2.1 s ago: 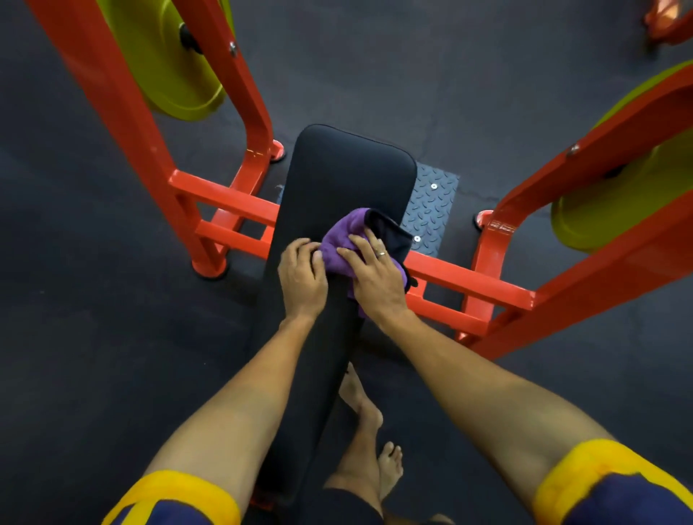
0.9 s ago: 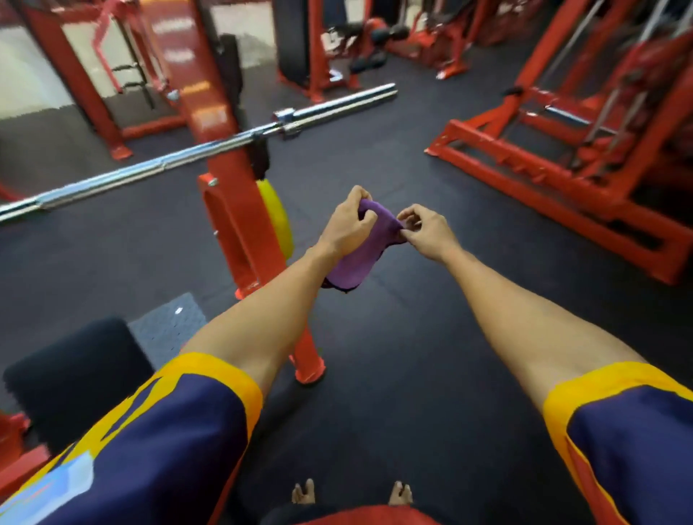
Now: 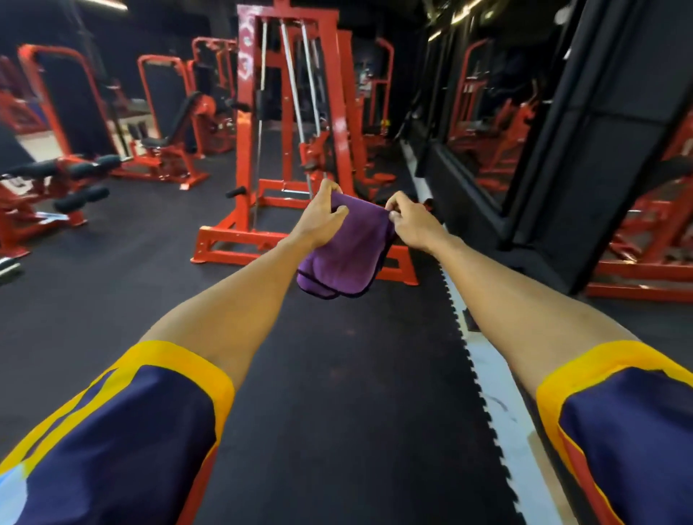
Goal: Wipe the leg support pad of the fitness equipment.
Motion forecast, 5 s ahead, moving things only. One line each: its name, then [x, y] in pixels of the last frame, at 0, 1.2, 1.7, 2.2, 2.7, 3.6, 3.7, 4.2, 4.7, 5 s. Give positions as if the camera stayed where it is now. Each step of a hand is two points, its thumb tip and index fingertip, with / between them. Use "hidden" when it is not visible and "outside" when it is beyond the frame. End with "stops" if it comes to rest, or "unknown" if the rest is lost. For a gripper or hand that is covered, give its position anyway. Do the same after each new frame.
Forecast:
purple cleaning cloth: [349, 246] [460, 167] [463, 158] [467, 153] [464, 149] [454, 179] [453, 182] [450, 199] [440, 208] [438, 212]
left hand: [339, 210]/[339, 198] [459, 148]/[462, 142] [463, 152]/[458, 147] [464, 147]/[463, 147] [461, 143]/[458, 146] [451, 176]/[449, 177] [451, 179]/[449, 180] [442, 197]/[443, 202] [431, 214]/[429, 216] [432, 209]/[428, 214]
right hand: [395, 214]/[389, 213] [475, 155]/[478, 154] [472, 151]/[475, 147] [477, 146]/[480, 143] [472, 145]/[475, 143] [458, 175]/[464, 175] [453, 178]/[457, 180] [450, 197]/[451, 198] [436, 207]/[438, 208] [439, 211]/[441, 211]

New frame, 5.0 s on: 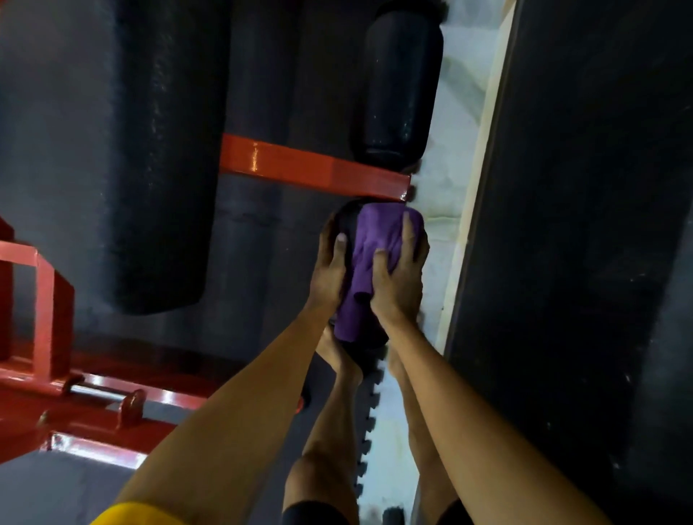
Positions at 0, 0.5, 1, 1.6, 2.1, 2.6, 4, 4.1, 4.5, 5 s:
purple cleaning cloth: [375, 258] [381, 244] [376, 283] [370, 262] [384, 244] [371, 265] [369, 309] [377, 303] [380, 274] [424, 220]
left hand: [343, 232]/[336, 217] [344, 235]/[336, 214] [346, 232]/[337, 219] [332, 243]/[343, 236] [331, 253]/[331, 242] [338, 261]/[335, 248] [306, 237]/[341, 246] [319, 240]/[353, 250] [331, 243]/[359, 254] [322, 180]/[350, 201]
right hand: [379, 245]/[405, 215] [392, 221]/[411, 210] [360, 273]/[380, 241] [351, 267]/[361, 233] [373, 227]/[400, 206] [346, 274]/[365, 239] [340, 337]/[357, 302] [349, 318]/[363, 283] [358, 300]/[365, 259] [411, 226]/[425, 183]

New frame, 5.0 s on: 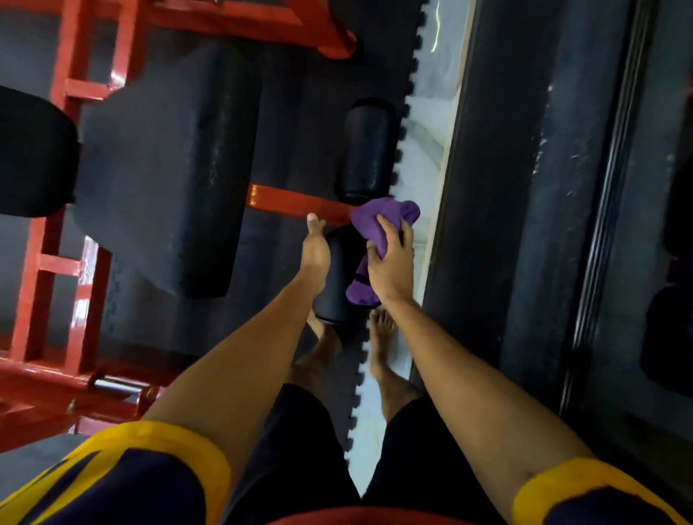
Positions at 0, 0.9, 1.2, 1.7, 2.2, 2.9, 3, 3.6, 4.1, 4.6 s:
purple cleaning cloth: [379, 240] [370, 151] [372, 143] [378, 122] [380, 122] [382, 120] [378, 128] [377, 129] [383, 123] [380, 137]
left hand: [313, 213]/[333, 227] [345, 142]/[342, 143] [344, 144]/[342, 145] [347, 129]/[345, 147] [346, 126]/[361, 134] [342, 114]/[348, 142] [329, 111]/[341, 134] [324, 115]/[340, 133] [338, 113]/[349, 135] [337, 131]/[349, 132]
right hand: [371, 244]/[380, 217] [356, 145]/[374, 126] [355, 147]/[372, 129] [361, 113]/[376, 96] [358, 114]/[375, 96] [364, 113]/[378, 94] [358, 141]/[371, 114] [357, 141]/[369, 115] [367, 123]/[378, 100] [362, 147]/[370, 125]

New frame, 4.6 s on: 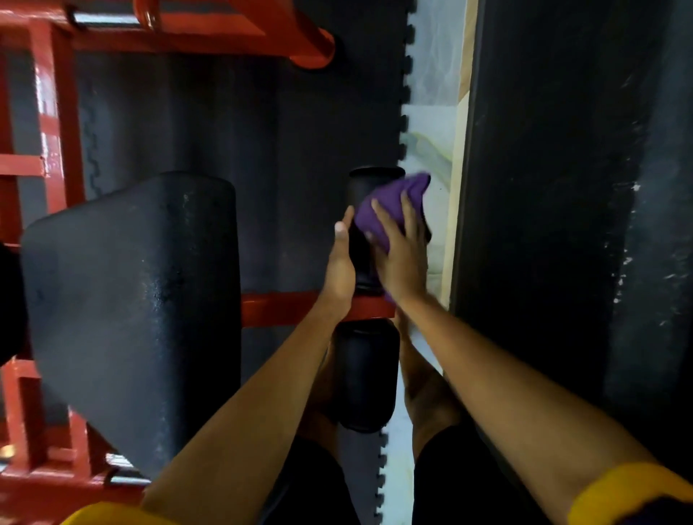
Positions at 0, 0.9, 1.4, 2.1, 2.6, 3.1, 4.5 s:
purple cleaning cloth: [392, 220] [384, 241] [343, 295] [176, 302] [189, 249] [164, 236] [169, 240]
left hand: [339, 227]/[351, 215] [332, 232]/[352, 234] [274, 291]/[297, 281] [73, 278]/[118, 260] [124, 234]/[113, 191] stops
right hand: [370, 235]/[377, 204] [368, 269]/[374, 230] [326, 302]/[335, 261] [144, 305]/[154, 254] [166, 217]/[199, 176] [135, 209]/[164, 162] [134, 252]/[181, 203]

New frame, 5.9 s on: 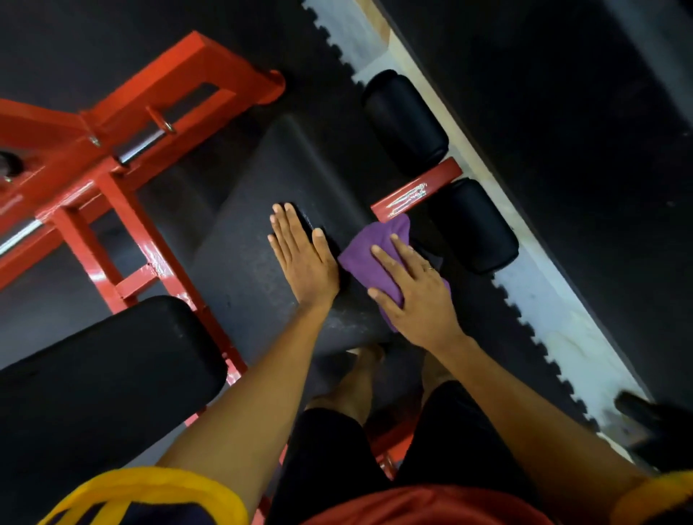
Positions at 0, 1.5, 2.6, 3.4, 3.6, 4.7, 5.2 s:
purple cleaning cloth: [384, 262] [414, 294] [399, 327] [371, 284] [388, 314] [317, 213] [274, 173]
left hand: [312, 231]/[284, 211] [335, 255]/[304, 233] [333, 275]/[314, 241] [310, 277]/[291, 247] [304, 273]/[290, 248] [266, 225]/[256, 221] [266, 229]/[238, 216]
right hand: [373, 285]/[379, 244] [409, 296]/[421, 281] [366, 340]/[385, 312] [337, 291]/[325, 254] [368, 346]/[350, 312] [303, 241]/[285, 199] [229, 189]/[225, 164]

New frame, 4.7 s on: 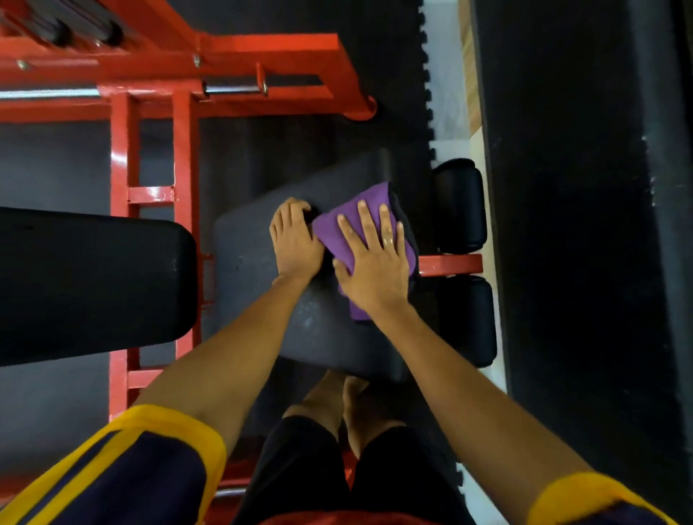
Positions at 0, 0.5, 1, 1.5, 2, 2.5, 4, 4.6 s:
purple cleaning cloth: [366, 240] [346, 186] [338, 189] [336, 190] [316, 206] [311, 222] [243, 245] [245, 232]
left hand: [316, 224]/[308, 215] [313, 226]/[293, 201] [303, 231]/[282, 204] [283, 232]/[257, 225] [268, 270]/[243, 274] [265, 273]/[242, 274] [248, 277]/[220, 286] [245, 277]/[220, 283]
right hand: [340, 255]/[348, 214] [303, 176]/[310, 154] [288, 189]/[300, 170] [297, 198]/[288, 170] [298, 221]/[278, 202] [300, 242]/[277, 225] [213, 278]/[206, 267] [214, 247]/[207, 234]

